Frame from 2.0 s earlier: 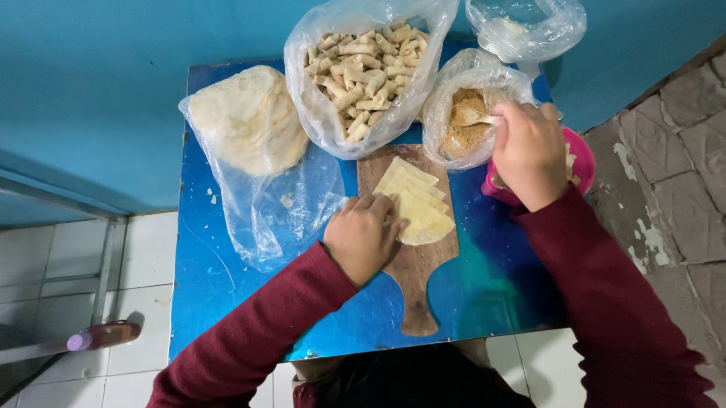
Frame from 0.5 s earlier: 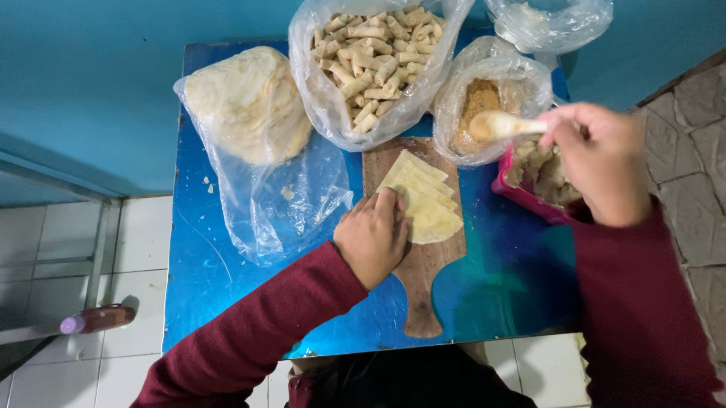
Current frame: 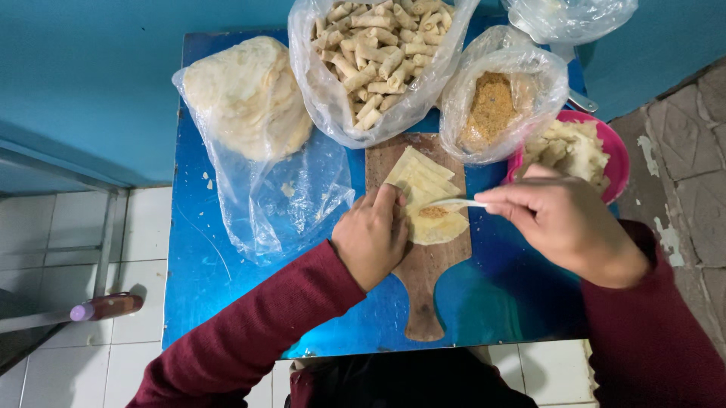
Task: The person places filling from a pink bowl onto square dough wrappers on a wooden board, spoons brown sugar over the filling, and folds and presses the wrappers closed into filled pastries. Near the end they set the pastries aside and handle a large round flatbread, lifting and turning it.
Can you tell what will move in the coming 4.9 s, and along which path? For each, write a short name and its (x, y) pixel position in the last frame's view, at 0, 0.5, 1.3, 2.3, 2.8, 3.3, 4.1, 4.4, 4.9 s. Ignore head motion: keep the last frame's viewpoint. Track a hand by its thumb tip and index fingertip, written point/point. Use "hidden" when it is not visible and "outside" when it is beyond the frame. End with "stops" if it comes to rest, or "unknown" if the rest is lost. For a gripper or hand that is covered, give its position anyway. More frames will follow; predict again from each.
white plastic spoon: (456, 204) (456, 210) (506, 118) stops
left hand: (402, 221)/(397, 203) (405, 227)/(396, 219) (424, 229)/(418, 221) (424, 236)/(426, 227) (422, 239)/(425, 227) (426, 231)/(419, 224) (418, 228)/(417, 221) (416, 224)/(417, 219) (422, 229)/(418, 218)
right hand: (494, 209)/(483, 196) (496, 223)/(487, 210) (460, 226)/(469, 213) (448, 225)/(448, 209) (467, 235)/(455, 226) (454, 230)/(449, 213) (428, 233)/(443, 216) (424, 234)/(442, 215) (438, 232)/(443, 218)

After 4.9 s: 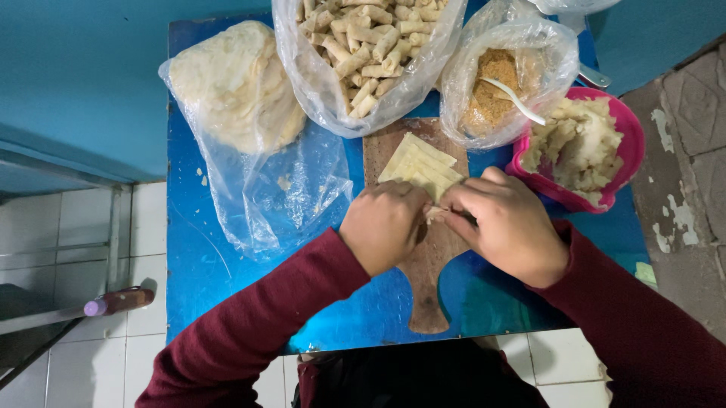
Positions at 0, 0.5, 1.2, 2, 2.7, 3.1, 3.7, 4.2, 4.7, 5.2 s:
white plastic spoon: (512, 99) (512, 99) (512, 99) (512, 99) (512, 99) (512, 99) (512, 99) (512, 99) (510, 97) (500, 74)
thin dough wrapper: (433, 212) (435, 205) (438, 210) (434, 203) (425, 193) (423, 182) (422, 167) (442, 189) (368, 43) hidden
left hand: (425, 218)/(421, 207) (431, 211)/(420, 203) (422, 218)/(418, 204) (420, 201)/(422, 199) (417, 202)/(415, 190) (409, 197)/(412, 187) (413, 197)/(405, 167) (426, 195)/(428, 178) (383, 104)/(389, 66) (407, 205)/(401, 189)
right hand: (443, 221)/(447, 207) (441, 213)/(450, 207) (446, 225)/(437, 206) (446, 202)/(446, 198) (443, 195)/(441, 191) (452, 195)/(434, 184) (456, 175)/(431, 148) (464, 168)/(453, 142) (517, 120)/(524, 93) (517, 82)/(513, 72)

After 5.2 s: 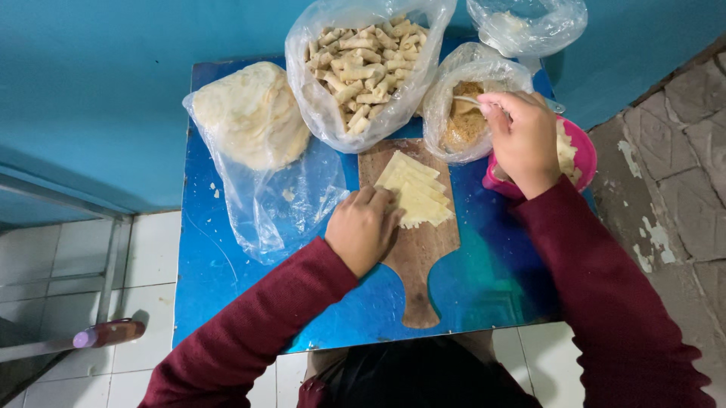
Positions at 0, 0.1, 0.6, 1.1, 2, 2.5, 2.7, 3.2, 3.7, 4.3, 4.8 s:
white plastic spoon: (472, 102) (472, 109) (496, 108) (492, 114) (499, 114) (446, 181) (445, 184) (432, 201) (481, 113) (476, 127) (476, 127)
right hand: (486, 108)/(483, 100) (488, 105)/(484, 99) (526, 93)/(517, 95) (525, 98)/(517, 101) (543, 99)/(533, 102) (480, 165)/(469, 167) (472, 173)/(465, 172) (474, 217)/(455, 208) (495, 144)/(494, 115) (437, 218)/(444, 209) (425, 218)/(425, 190)

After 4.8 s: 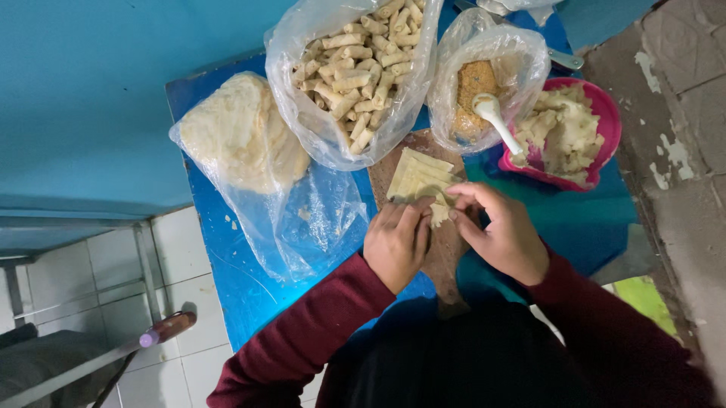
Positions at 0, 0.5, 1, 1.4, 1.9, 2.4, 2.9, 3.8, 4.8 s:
thin dough wrapper: (437, 205) (437, 212) (430, 215) (429, 209) (424, 203) (425, 201) (422, 197) (414, 188) hidden
left hand: (427, 220)/(430, 202) (426, 221)/(428, 213) (419, 225)/(426, 210) (426, 215)/(422, 207) (420, 207)/(412, 200) (421, 205)/(419, 199) (416, 208)/(415, 199) (408, 193)/(402, 195) (409, 195)/(398, 187)
right hand: (454, 216)/(450, 190) (457, 208)/(443, 195) (448, 216)/(444, 211) (442, 211)/(440, 202) (440, 206)/(434, 200) (439, 201)/(437, 197) (442, 199)/(430, 190) (436, 192)/(426, 181) (423, 111)/(420, 82)

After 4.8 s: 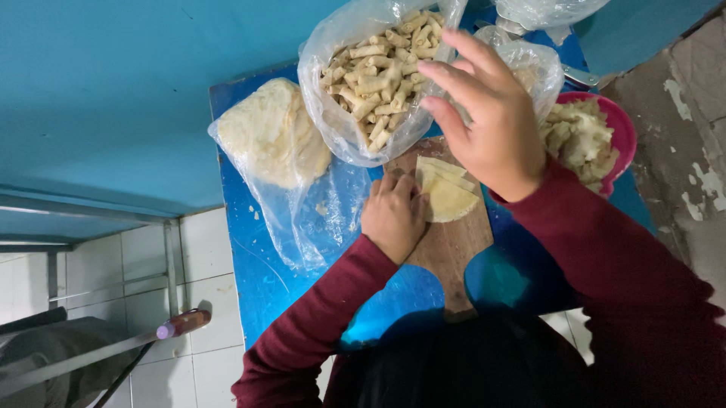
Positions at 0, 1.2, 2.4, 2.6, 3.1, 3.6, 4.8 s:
white plastic spoon: hidden (509, 107) (527, 100) (513, 129) (462, 217) (493, 171) (501, 113)
thin dough wrapper: (450, 201) (456, 207) (447, 229) stops
stack of dough wrappers: (442, 176) (441, 178) (438, 198) stops
left hand: (424, 197)/(414, 189) (430, 187)/(413, 159) (420, 218)/(418, 214) (416, 221)/(415, 212) (422, 239)/(410, 235) (425, 238)/(416, 234) (437, 242)/(441, 232)
right hand: (436, 107)/(434, 79) (512, 122)/(512, 113) (571, 82)/(555, 85) (567, 119)/(551, 119) (500, 215)/(490, 211) (542, 187)/(522, 181) (466, 230)/(456, 225)

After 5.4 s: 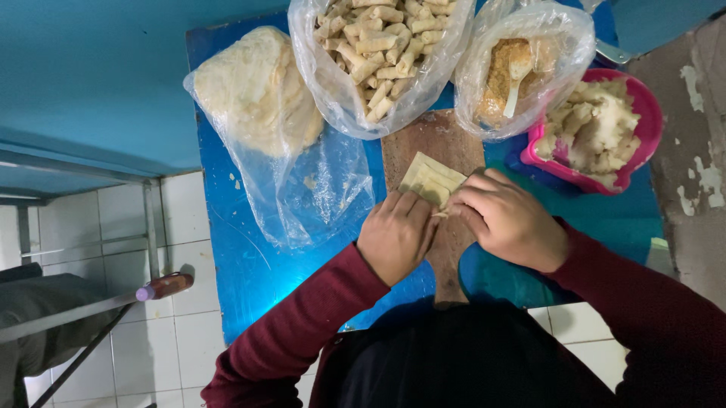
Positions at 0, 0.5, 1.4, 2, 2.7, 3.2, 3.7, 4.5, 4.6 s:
thin dough wrapper: (441, 210) (438, 205) (434, 207) (436, 201) (434, 199) (431, 192) (425, 185) (438, 170) (426, 104)
left hand: (438, 219)/(429, 211) (426, 210)/(427, 205) (434, 218)/(426, 204) (428, 206)/(424, 201) (420, 214)/(424, 201) (425, 207)/(422, 197) (419, 192)/(411, 187) (424, 199)/(405, 185) (424, 199)/(405, 185)
right hand: (455, 216)/(454, 206) (457, 204)/(448, 196) (453, 214)/(447, 202) (451, 203)/(449, 196) (451, 200)/(445, 194) (442, 200)/(443, 195) (447, 200)/(432, 183) (452, 155)/(443, 145) (461, 113)/(449, 98)

